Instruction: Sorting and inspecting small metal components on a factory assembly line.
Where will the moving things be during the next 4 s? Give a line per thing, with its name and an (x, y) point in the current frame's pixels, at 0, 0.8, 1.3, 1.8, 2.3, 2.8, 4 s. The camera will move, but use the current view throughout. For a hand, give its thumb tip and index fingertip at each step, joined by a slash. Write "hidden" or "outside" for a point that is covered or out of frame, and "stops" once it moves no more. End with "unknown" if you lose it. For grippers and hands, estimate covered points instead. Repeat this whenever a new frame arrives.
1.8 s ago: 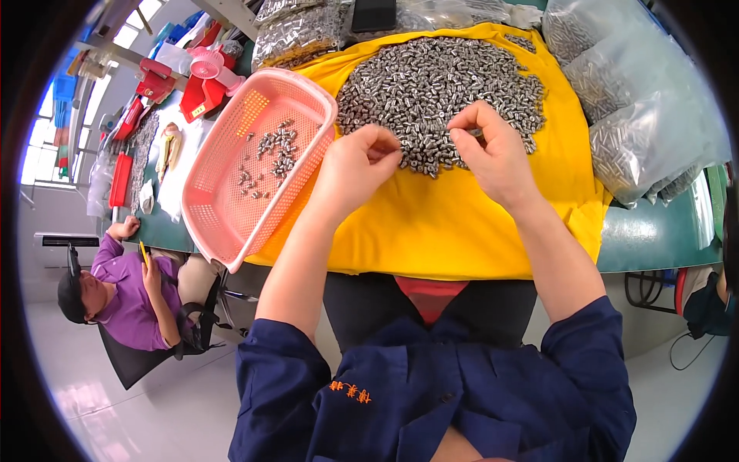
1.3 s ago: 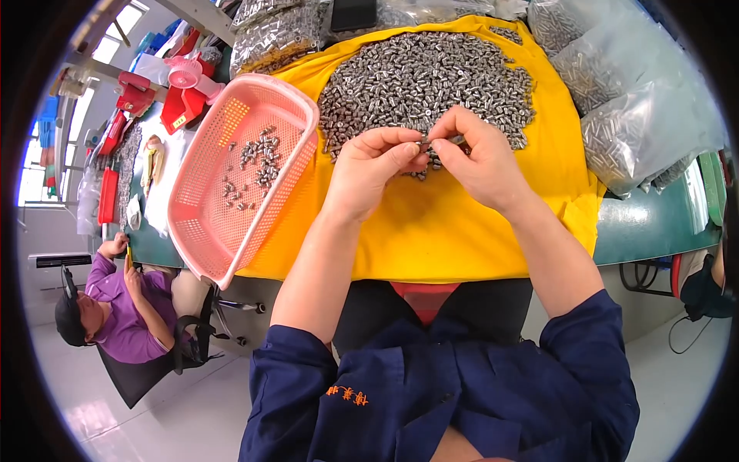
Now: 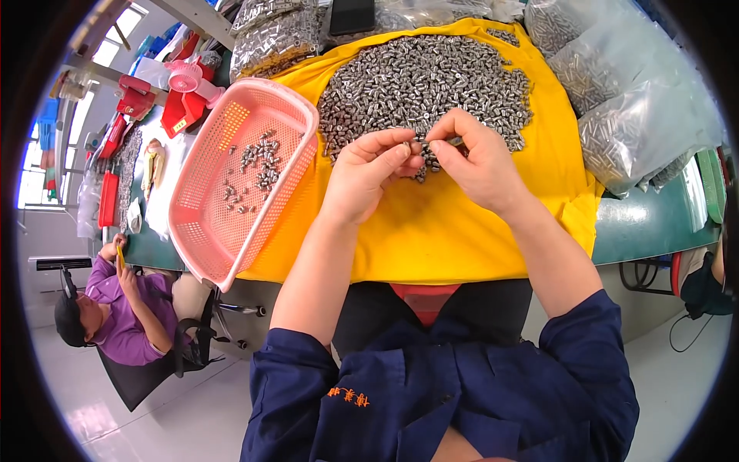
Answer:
thin metal gauge pin: (448, 141) (445, 152) (468, 125) (473, 122) (461, 130) (448, 143) (449, 143)
small steel cylindrical part: (415, 142) (423, 150) (371, 136) (270, 139) hidden hidden hidden
small steel cylindrical part: hidden hidden hidden hidden (378, 162) (419, 146) (415, 142)
left hand: (401, 147)/(408, 135) (414, 154)/(417, 140) (355, 142)/(354, 132) (278, 171)/(273, 150) (373, 167)/(373, 155) (410, 154)/(411, 138) (403, 146)/(407, 137)
right hand: (437, 145)/(437, 141) (439, 151)/(440, 148) (457, 129)/(456, 127) (456, 122)/(455, 120) (446, 133)/(446, 128) (439, 147)/(437, 141) (439, 146)/(439, 142)

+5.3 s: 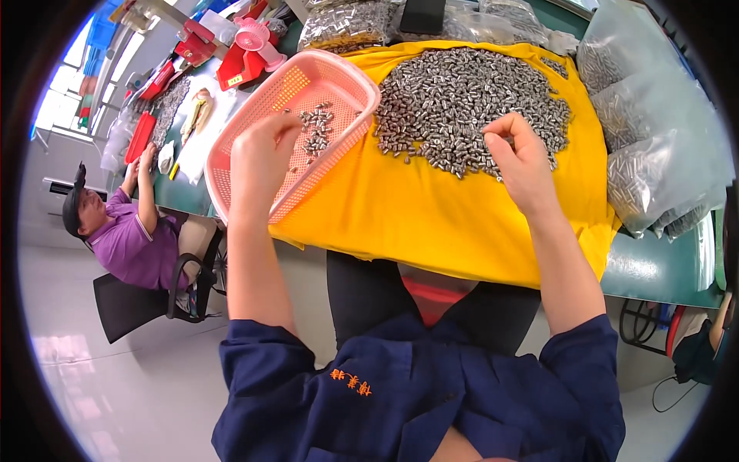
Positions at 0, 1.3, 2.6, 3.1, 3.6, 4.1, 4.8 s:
thin metal gauge pin: (501, 137) (493, 145) (490, 149) (491, 147) (497, 146) stops
small steel cylindrical part: hidden (463, 141) (458, 138) (467, 142) (474, 143) (299, 133) hidden
left hand: (301, 126)/(303, 117) (455, 146)/(457, 131) (449, 139)/(455, 129) (455, 144)/(462, 135) (464, 147)/(466, 139) (299, 139)/(296, 130) (403, 156)/(398, 150)

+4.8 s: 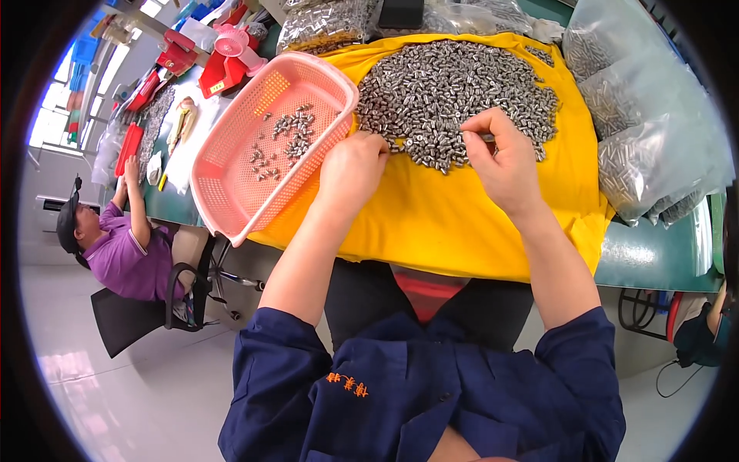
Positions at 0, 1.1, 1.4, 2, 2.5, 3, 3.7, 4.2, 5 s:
thin metal gauge pin: (483, 136) (482, 137) (477, 145) (498, 134) (482, 138) (482, 141) (493, 124) (486, 130) (486, 140)
small steel cylindrical part: (389, 148) (458, 136) (460, 143) (443, 125) (456, 132) (462, 134) (286, 134) hidden hidden
small steel cylindrical part: hidden hidden hidden hidden hidden hidden hidden (396, 149) (461, 139)
left hand: (386, 156)/(380, 149) (448, 139)/(453, 127) (451, 146)/(455, 136) (435, 129)/(439, 120) (444, 132)/(449, 122) (450, 136)/(455, 132) (283, 135)/(282, 123) (395, 155)/(390, 148) (453, 143)/(458, 133)
right hand: (470, 137)/(468, 131) (472, 139)/(470, 134) (471, 146)/(473, 141) (482, 136)/(485, 132) (472, 138)/(469, 133) (474, 143)/(474, 137) (480, 124)/(479, 123) (472, 132)/(472, 130) (473, 141)/(472, 138)

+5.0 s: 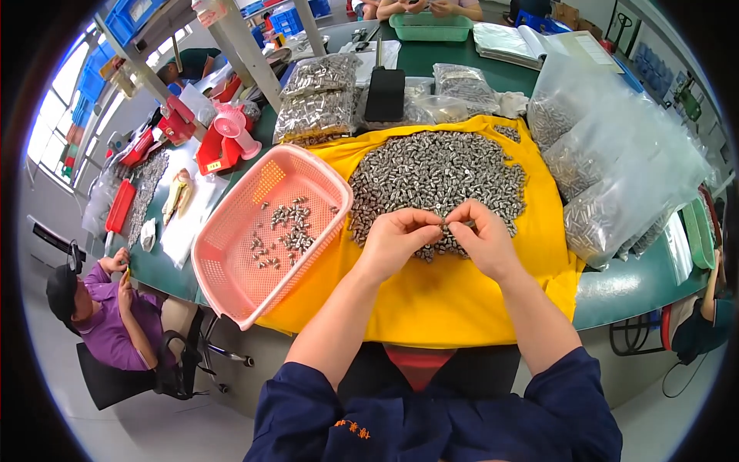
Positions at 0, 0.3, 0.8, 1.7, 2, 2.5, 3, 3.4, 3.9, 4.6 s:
left hand: (436, 229)/(439, 220) (433, 224)/(436, 214) (438, 230)/(440, 222) (428, 216)/(433, 209) (430, 220)/(436, 213) (435, 226)/(438, 217) (433, 224)/(438, 215) (431, 225)/(435, 215) (436, 229)/(439, 220) (429, 228)/(433, 216)

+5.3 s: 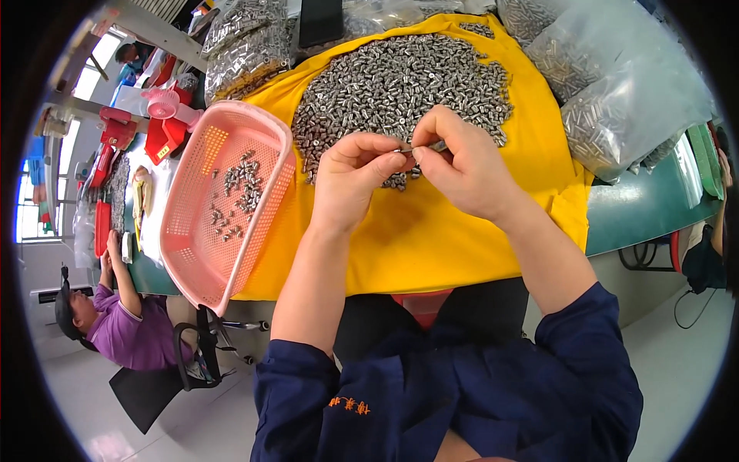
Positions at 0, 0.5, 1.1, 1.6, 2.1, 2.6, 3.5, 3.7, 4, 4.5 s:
thin metal gauge pin: (432, 147) (427, 155) (494, 132) (529, 179) (548, 153) (422, 138) (427, 149) (426, 154) (418, 154) (433, 154)
small steel cylindrical part: (404, 149) (407, 157) (464, 129) (487, 32) hidden hidden hidden hidden hidden hidden
left hand: (394, 157)/(393, 143) (398, 165)/(396, 151) (450, 131)/(452, 121) (487, 27)/(486, 24) (396, 93)/(395, 83) (392, 167)/(390, 154) (391, 162)/(390, 151) (393, 166)/(392, 154) (394, 164)/(394, 154) (390, 160)/(392, 149)
right hand: (423, 151)/(424, 143) (419, 159)/(421, 152) (482, 130)/(488, 127) (516, 176)/(521, 168) (535, 153)/(537, 148) (407, 139)/(408, 133) (414, 155)/(415, 148) (414, 159)/(413, 152) (410, 157)/(412, 151) (427, 153)/(427, 149)

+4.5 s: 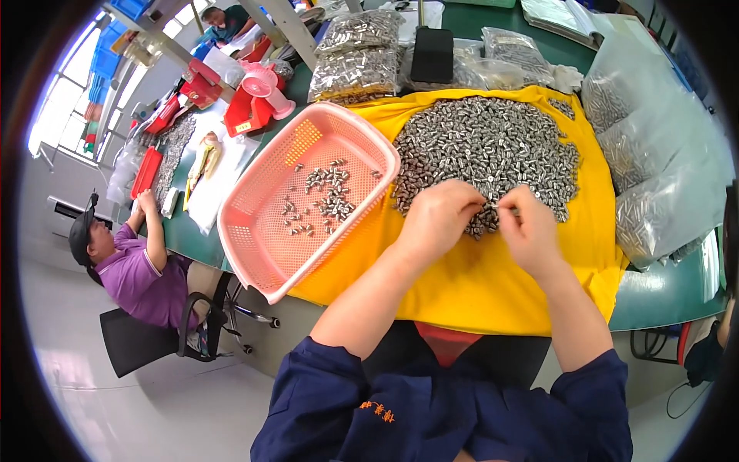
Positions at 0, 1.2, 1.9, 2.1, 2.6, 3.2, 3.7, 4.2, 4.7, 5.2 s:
thin metal gauge pin: (512, 210) (511, 206) (510, 204) (508, 206) (508, 207) (511, 207) (508, 209) (544, 192) (530, 192) (520, 199)
small steel cylindrical part: (485, 204) (488, 202) (486, 195) (487, 199) (488, 201) (488, 203) (489, 204) (409, 176) hidden hidden
small steel cylindrical part: hidden hidden hidden hidden hidden hidden hidden hidden (455, 216) (471, 201)
left hand: (473, 205)/(478, 196) (476, 199)/(481, 191) (474, 195)/(480, 188) (476, 197)/(481, 191) (473, 196)/(477, 187) (478, 206)/(480, 195) (482, 210)/(483, 199) (389, 177)/(383, 166) (454, 223)/(452, 207) (465, 208)/(466, 198)
right hand: (507, 208)/(507, 205) (504, 207)/(504, 201) (504, 205)/(503, 201) (503, 207)/(504, 204) (504, 206)/(505, 200) (503, 209)/(504, 204) (501, 211)/(504, 206) (524, 190)/(526, 187) (517, 190)/(518, 187) (509, 199)/(511, 194)

